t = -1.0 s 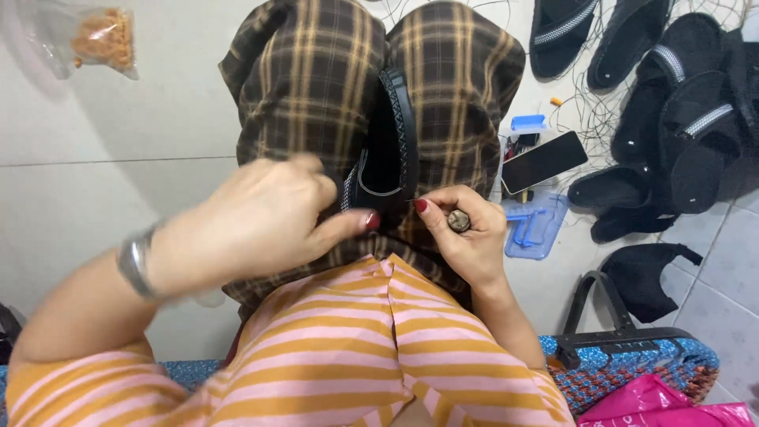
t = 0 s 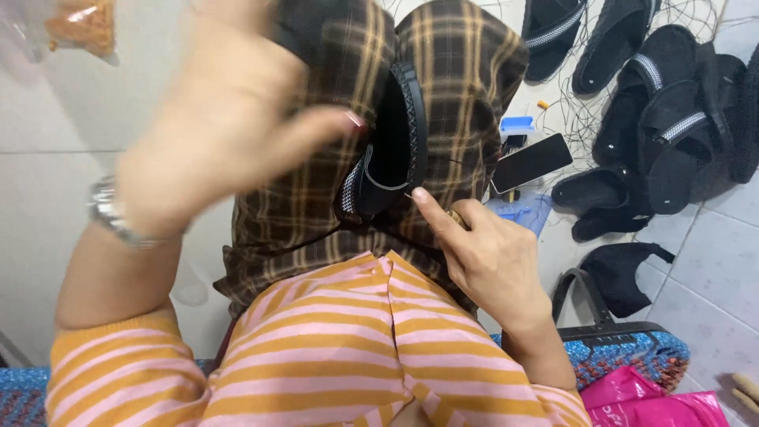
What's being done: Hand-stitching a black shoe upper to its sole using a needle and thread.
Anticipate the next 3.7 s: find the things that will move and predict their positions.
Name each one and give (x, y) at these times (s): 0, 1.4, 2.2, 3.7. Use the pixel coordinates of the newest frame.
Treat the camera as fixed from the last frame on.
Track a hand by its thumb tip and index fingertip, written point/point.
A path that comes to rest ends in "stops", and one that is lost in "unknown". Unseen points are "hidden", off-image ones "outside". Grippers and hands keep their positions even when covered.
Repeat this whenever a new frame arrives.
wooden-handled stitching awl: (453, 217) (419, 216) hidden (476, 249)
black sewing thread: (377, 160) (387, 175) (382, 166) (365, 153)
left hand: (346, 118)/(298, 39) (370, 177)/(369, 165) (336, 149)/(339, 140) (340, 141)/(355, 118)
right hand: (450, 224)/(420, 193) (401, 224)/(413, 197) (438, 232)/(415, 195) (433, 246)/(454, 225)

